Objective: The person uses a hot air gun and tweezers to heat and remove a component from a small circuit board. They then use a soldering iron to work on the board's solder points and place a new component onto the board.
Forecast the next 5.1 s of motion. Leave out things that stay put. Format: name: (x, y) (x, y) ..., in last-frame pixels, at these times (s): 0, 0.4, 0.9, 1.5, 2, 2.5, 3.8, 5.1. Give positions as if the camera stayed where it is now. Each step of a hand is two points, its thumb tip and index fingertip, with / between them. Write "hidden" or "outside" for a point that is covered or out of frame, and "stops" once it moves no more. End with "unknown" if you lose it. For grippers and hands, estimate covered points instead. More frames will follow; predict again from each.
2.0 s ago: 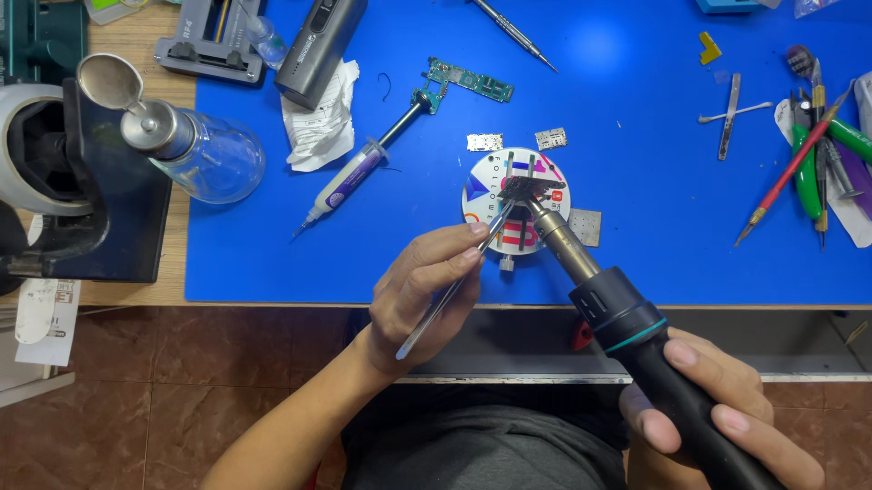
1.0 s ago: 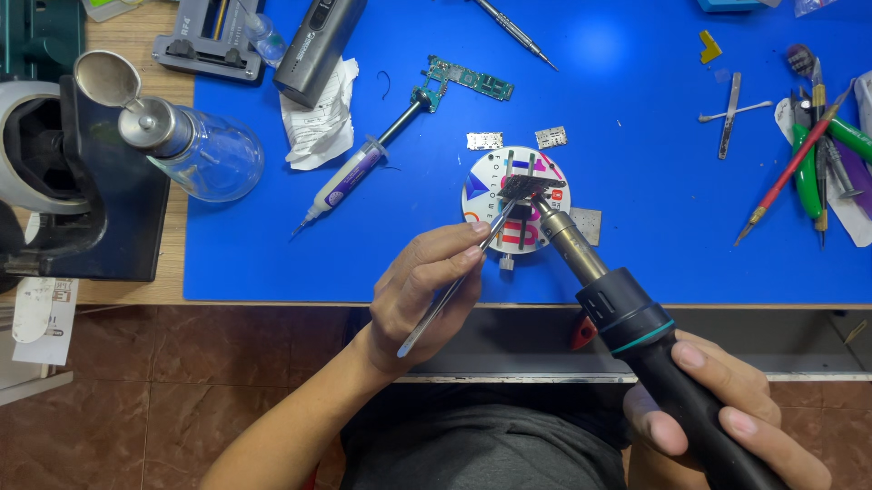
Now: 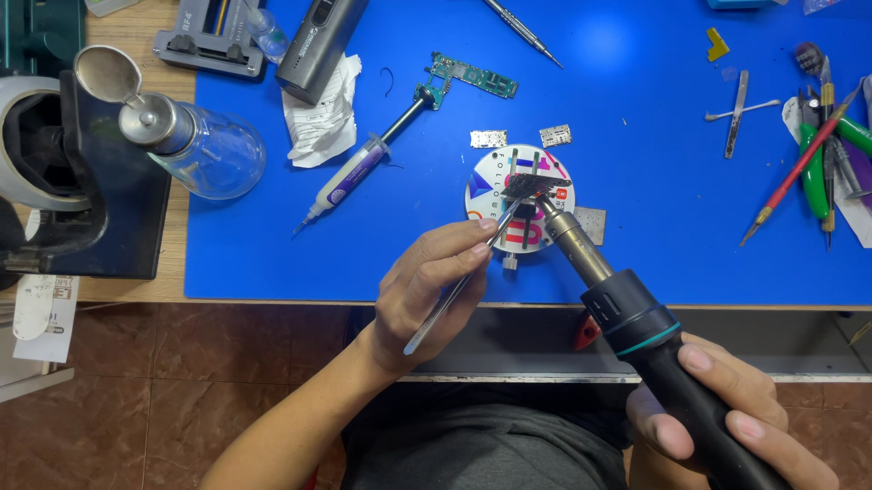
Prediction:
right hand: (718, 389)/(697, 384) (716, 395)/(683, 379) (712, 393)/(683, 381) (711, 390)/(676, 392) (698, 394)/(691, 396) (707, 398)/(681, 396) (710, 390)/(683, 379) (697, 387)/(683, 395)

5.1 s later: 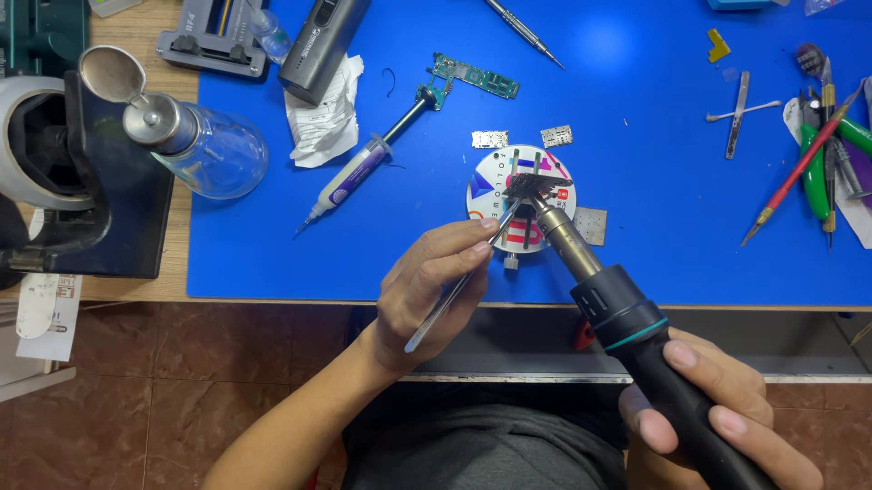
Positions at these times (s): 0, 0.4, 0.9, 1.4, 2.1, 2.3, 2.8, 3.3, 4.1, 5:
right hand: (697, 386)/(684, 394) (710, 379)/(684, 379) (695, 393)/(681, 393) (707, 383)/(694, 383) (715, 384)/(689, 383) (705, 413)/(692, 393) (690, 405)/(688, 384) (707, 385)/(683, 390) (699, 393)/(689, 395) (714, 387)/(684, 389)

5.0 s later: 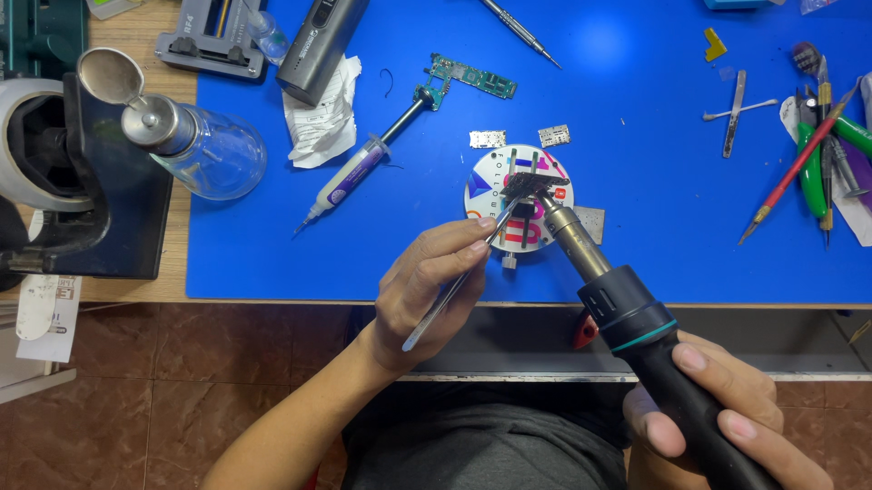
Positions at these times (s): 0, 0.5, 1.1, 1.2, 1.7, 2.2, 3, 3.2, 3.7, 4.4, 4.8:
right hand: (712, 386)/(682, 388) (707, 399)/(693, 395) (708, 380)/(683, 382) (706, 381)/(686, 378) (685, 407)/(688, 399) (694, 398)/(683, 393) (710, 385)/(690, 379) (702, 404)/(689, 389) (684, 391)/(686, 368) (678, 395)/(693, 386) (707, 381)/(679, 383)

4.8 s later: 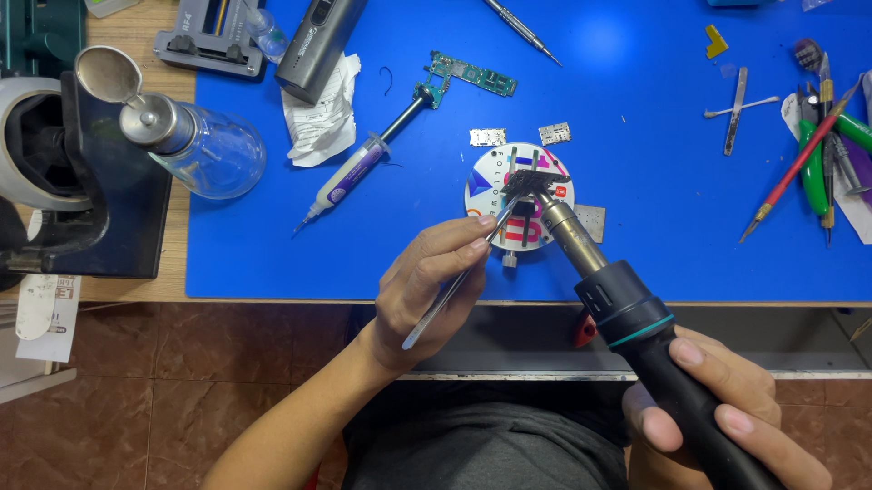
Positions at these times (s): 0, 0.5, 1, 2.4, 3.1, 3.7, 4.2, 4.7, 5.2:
black hot air gun with teal ring: (634, 320) (628, 320) (632, 320) (631, 317) (630, 317) (636, 318) (631, 318) (625, 326) (615, 334)
right hand: (709, 379)/(680, 382) (682, 387)/(692, 377) (678, 418)/(706, 394) (679, 359)/(702, 371) (682, 391)/(695, 376) (699, 376)/(698, 374) (696, 367)/(693, 373) (647, 430)/(700, 392) (614, 441)/(694, 439)

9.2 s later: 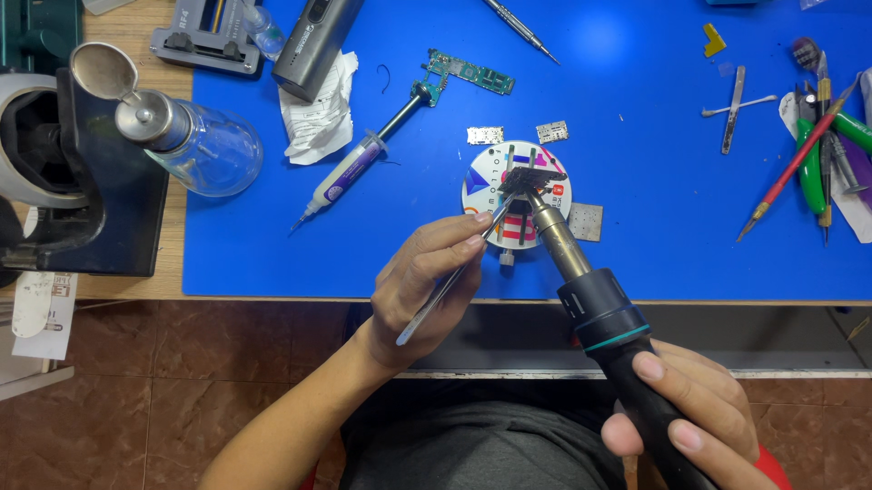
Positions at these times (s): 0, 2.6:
black hot air gun with teal ring: (612, 328) (792, 331)
long metal tweezers: (454, 269) (388, 240)
left hand: (481, 258)/(481, 246) (421, 245)/(408, 222)
right hand: (607, 432)/(690, 426) outside

